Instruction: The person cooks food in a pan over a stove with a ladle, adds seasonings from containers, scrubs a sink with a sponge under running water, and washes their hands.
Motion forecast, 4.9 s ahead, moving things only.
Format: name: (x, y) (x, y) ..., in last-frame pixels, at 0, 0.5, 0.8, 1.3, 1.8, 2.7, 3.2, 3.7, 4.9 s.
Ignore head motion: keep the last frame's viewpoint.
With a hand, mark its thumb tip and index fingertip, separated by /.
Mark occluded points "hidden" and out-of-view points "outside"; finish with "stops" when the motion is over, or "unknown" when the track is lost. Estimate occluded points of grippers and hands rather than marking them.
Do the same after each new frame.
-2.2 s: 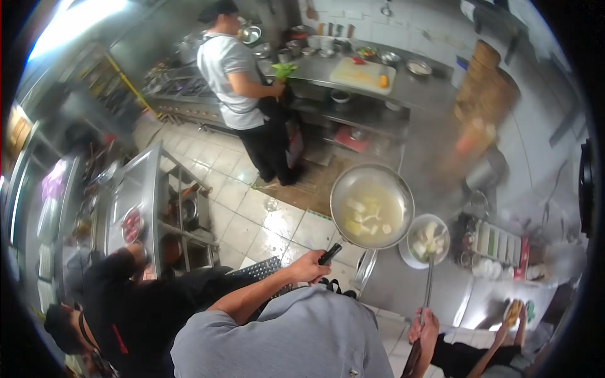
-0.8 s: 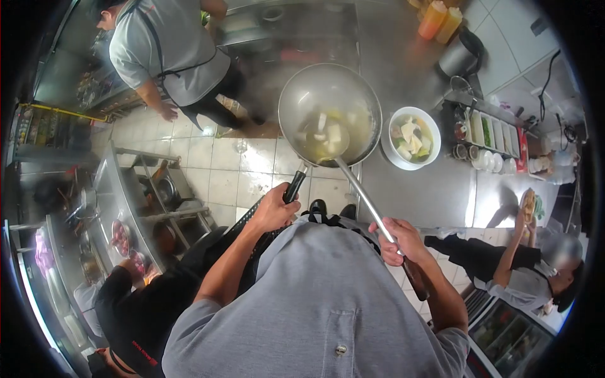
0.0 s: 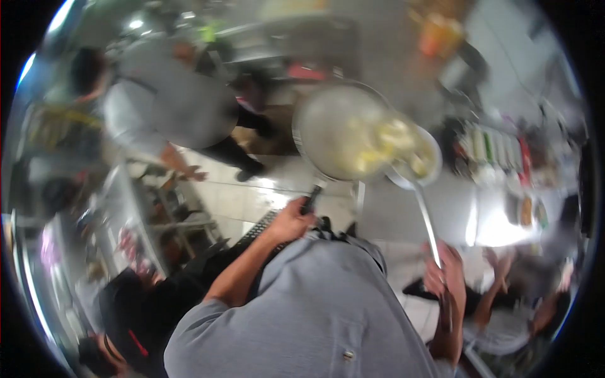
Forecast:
steel frying pan with black handle: (342, 130) (334, 125) (335, 124) (327, 119) (327, 130) (331, 122) (334, 125) (334, 130) (329, 150)
long steel ladle with wooden grip: (424, 213) (435, 207) (438, 203) (388, 183) (349, 199) (435, 214) (440, 212) (420, 207) (426, 213)
left hand: (313, 217)/(310, 214) (307, 210)/(303, 207) (307, 209)/(303, 206) (299, 207)/(295, 204) (294, 212)/(291, 209) (304, 208)/(301, 205) (306, 211)/(302, 209) (307, 216)/(304, 213) (311, 239)/(307, 236)
right hand: (442, 239)/(425, 249) (435, 234)/(425, 238) (431, 237)/(431, 240) (397, 213)/(399, 215) (368, 212)/(353, 226) (445, 235)/(427, 240) (435, 240)/(428, 243) (421, 236)/(411, 236) (437, 243)/(421, 244)

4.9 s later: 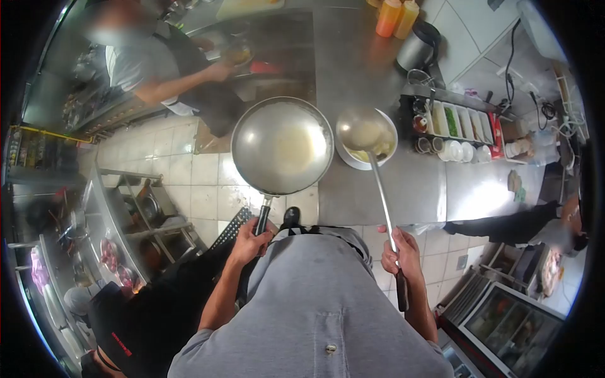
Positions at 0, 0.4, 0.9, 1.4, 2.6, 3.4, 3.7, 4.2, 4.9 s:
steel frying pan with black handle: (282, 146) (261, 169) (215, 163) (234, 159) (250, 169) (164, 149) (131, 153) (89, 189) (82, 219)
long steel ladle with wooden grip: (383, 198) (322, 200) (278, 193) (377, 191) (378, 198) (194, 153) (156, 143) (99, 152) (93, 146)
left hand: (272, 233)/(268, 231) (267, 257)/(265, 253) (232, 244)/(231, 242) (248, 240)/(247, 238) (264, 247)/(263, 244) (186, 210)/(186, 208) (156, 190)/(157, 191) (108, 190)/(109, 192) (94, 222)/(92, 226)
right hand: (398, 227)/(381, 229) (344, 231)/(336, 228) (311, 224)/(312, 211) (381, 225)/(374, 221) (392, 225)/(378, 220) (210, 178)/(212, 166) (169, 154)/(166, 144) (107, 144)/(108, 145) (97, 138)/(96, 138)

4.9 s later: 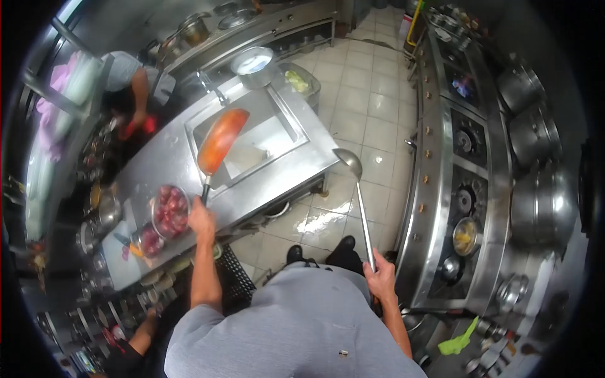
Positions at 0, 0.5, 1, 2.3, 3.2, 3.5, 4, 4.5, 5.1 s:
steel frying pan with black handle: (222, 141) (279, 87) (449, 45) (497, 23) (499, 25) stops
long steel ladle with wooden grip: (364, 219) (389, 82) (461, 62) (522, 50) (503, 32) (520, 42) (525, 57) (519, 35) (509, 35)
left hand: (207, 209)/(201, 201) (293, 156)/(288, 155) (421, 57)/(420, 58) (473, 13)/(473, 16) stops
right hand: (367, 262)/(373, 246) (401, 108)/(391, 104) (461, 75)/(459, 74) (523, 52)/(523, 52) (493, 23)/(500, 32) (512, 39)/(519, 44) (527, 58)/(526, 59) (520, 36)/(518, 36) (498, 28)/(508, 35)

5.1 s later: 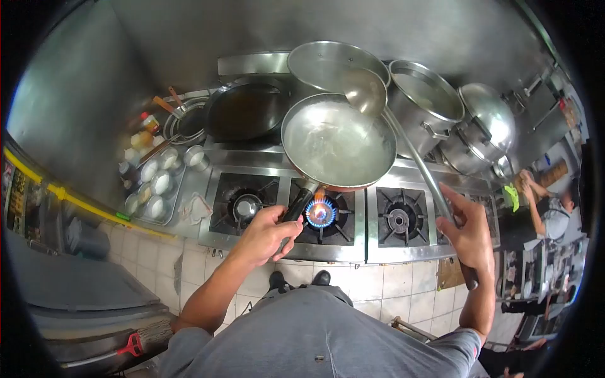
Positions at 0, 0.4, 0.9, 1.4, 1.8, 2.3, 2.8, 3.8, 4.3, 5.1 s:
steel frying pan with black handle: (338, 142) (340, 141) (341, 141) (340, 142) (341, 141) (342, 140) (334, 156) (325, 205) stops
long steel ladle with wooden grip: (421, 165) (375, 80) (379, 94) (422, 158) (418, 106) (375, 87) (410, 136) (334, 265) (413, 283) (415, 327)
left hand: (303, 226)/(301, 223) (305, 226)/(292, 218) (305, 227)/(296, 213) (304, 228)/(294, 212) (306, 228)/(296, 212) (308, 228)/(297, 211) (299, 250)/(288, 233) (296, 261)/(289, 250) (378, 264)/(377, 250) (471, 225)/(468, 222)
right hand: (441, 219)/(442, 184) (389, 101)/(387, 92) (396, 97)/(399, 103) (451, 202)/(441, 178) (440, 143)/(433, 116) (384, 84)/(385, 88) (436, 150)/(429, 158) (332, 298)/(340, 281) (401, 310)/(404, 312) (402, 342)/(400, 344)

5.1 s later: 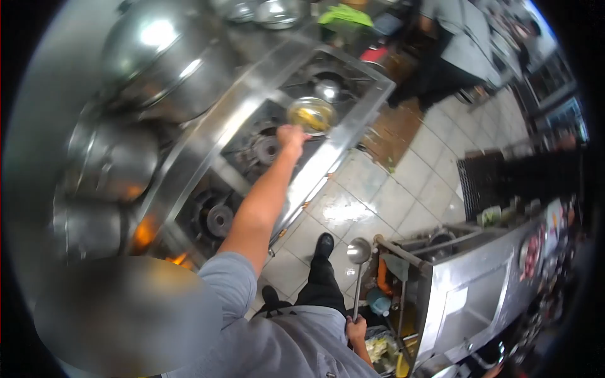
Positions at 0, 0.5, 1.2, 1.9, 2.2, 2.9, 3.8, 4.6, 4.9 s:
long steel ladle with wooden grip: (358, 286) (264, 276) (146, 350) outside outside outside outside stops
small steel bowl with yellow food: (311, 116) (213, 318) (146, 330) (136, 318) stops
left hand: (299, 128)/(295, 127) (201, 328)/(196, 322) (151, 343)/(151, 343) outside outside outside outside stops
right hand: (348, 318)/(351, 319) (287, 313)/(301, 315) (160, 365)/(169, 369) (132, 375)/(137, 374) (138, 363)/(137, 359) (135, 364)/(137, 362) (129, 358)/(131, 356) (126, 357)/(128, 355) (131, 354)/(134, 353)

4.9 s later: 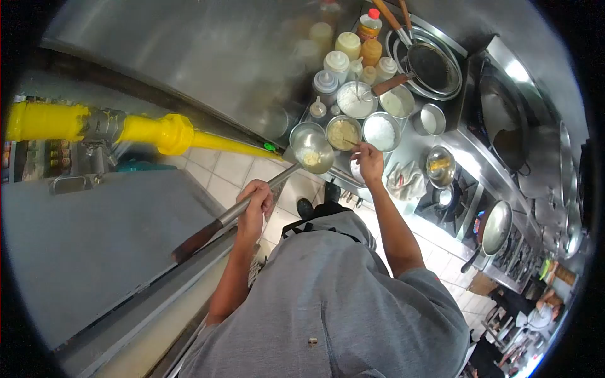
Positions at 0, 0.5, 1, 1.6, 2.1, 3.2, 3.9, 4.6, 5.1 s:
long steel ladle with wooden grip: (257, 194) (267, 188) (272, 194) (270, 199) (265, 203) (482, 270) (498, 290) (492, 278) (504, 287)
small metal seasoning spoon: (349, 141) hidden hidden (374, 171) hidden hidden hidden hidden hidden
left hand: (265, 187)/(268, 192) (277, 177)/(279, 184) (281, 186)/(282, 192) (272, 195)/(273, 201) (270, 199)/(269, 203) (390, 245)/(393, 234) (409, 243)/(410, 234) (407, 239)/(406, 230) (409, 246)/(407, 235)
right hand: (363, 145)/(356, 145) (362, 164)/(358, 159) (378, 178)/(375, 173) (394, 177)/(387, 176) (356, 169)/(356, 154) (469, 280)/(470, 278) (485, 296)/(481, 297) (485, 283)/(482, 289) (486, 305)/(488, 298)

